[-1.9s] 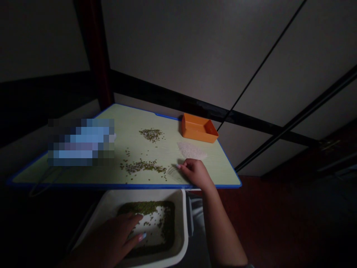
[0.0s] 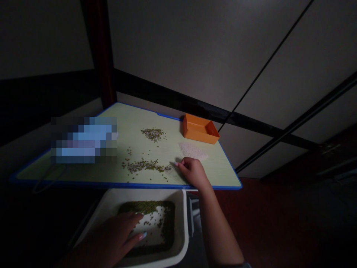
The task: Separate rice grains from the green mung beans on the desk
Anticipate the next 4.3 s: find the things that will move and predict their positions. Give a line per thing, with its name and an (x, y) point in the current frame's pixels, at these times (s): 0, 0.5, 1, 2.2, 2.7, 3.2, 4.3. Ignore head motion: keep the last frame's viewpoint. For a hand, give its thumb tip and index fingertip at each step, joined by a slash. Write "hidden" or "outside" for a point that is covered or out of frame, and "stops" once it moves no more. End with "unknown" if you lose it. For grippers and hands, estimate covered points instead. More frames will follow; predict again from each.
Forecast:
clear plastic fork: (172, 165) (172, 163) (167, 161) (167, 164) (165, 164) (163, 167) (158, 167)
right hand: (175, 164)/(181, 170) (174, 163)/(179, 169) (170, 160)/(175, 164) (170, 164)/(176, 167) (166, 163)/(174, 165) (165, 165)/(173, 167) (159, 166)/(167, 167)

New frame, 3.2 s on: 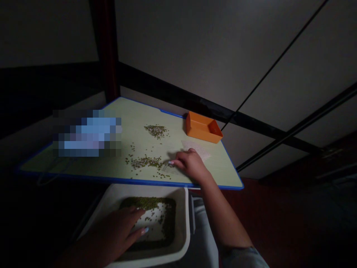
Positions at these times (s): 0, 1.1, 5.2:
clear plastic fork: (166, 164) (161, 164) (187, 155)
right hand: (168, 163)/(176, 165) (162, 163)/(170, 165) (194, 154)/(197, 164)

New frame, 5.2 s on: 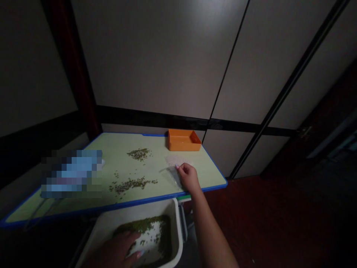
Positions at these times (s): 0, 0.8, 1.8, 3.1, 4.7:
clear plastic fork: (169, 169) (164, 177) (164, 177) (177, 167) (139, 173)
right hand: (176, 166)/(180, 174) (166, 176)/(172, 181) (167, 174)/(172, 179) (184, 162)/(181, 171) (141, 171)/(146, 171)

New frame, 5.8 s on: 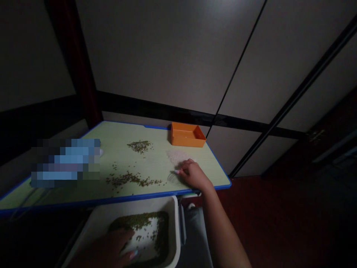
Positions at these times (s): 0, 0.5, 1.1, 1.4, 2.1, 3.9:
clear plastic fork: (172, 176) (165, 176) (157, 184) (151, 184) (132, 184) (119, 189)
left hand: (128, 253)/(133, 236) (128, 254)/(133, 238) (129, 253)/(135, 237) (129, 253)/(135, 236) (129, 245)/(135, 230) (131, 243)/(139, 232)
right hand: (177, 172)/(181, 177) (167, 175)/(175, 180) (160, 181)/(168, 185) (155, 181)/(163, 186) (135, 181)/(144, 185) (121, 185)/(130, 184)

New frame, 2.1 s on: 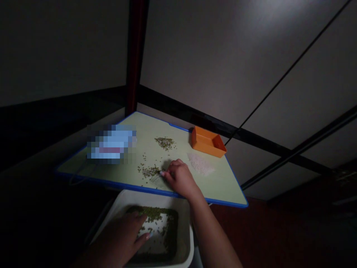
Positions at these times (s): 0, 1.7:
clear plastic fork: (157, 176) (146, 178)
right hand: (160, 175)/(168, 181) (148, 175)/(155, 176)

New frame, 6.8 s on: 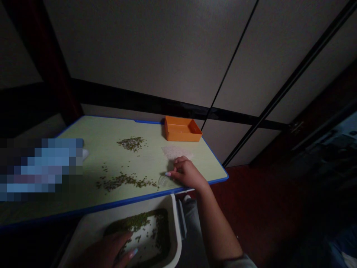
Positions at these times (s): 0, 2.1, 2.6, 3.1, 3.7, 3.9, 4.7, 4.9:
clear plastic fork: (163, 178) (165, 177) (163, 175) (156, 170) (161, 179) (162, 180) (161, 182) (158, 182)
right hand: (166, 175)/(173, 178) (170, 174)/(174, 179) (168, 173)/(173, 177) (161, 167)/(166, 170) (165, 176)/(172, 179) (166, 178)/(173, 180) (166, 178)/(171, 181) (163, 179)/(169, 181)

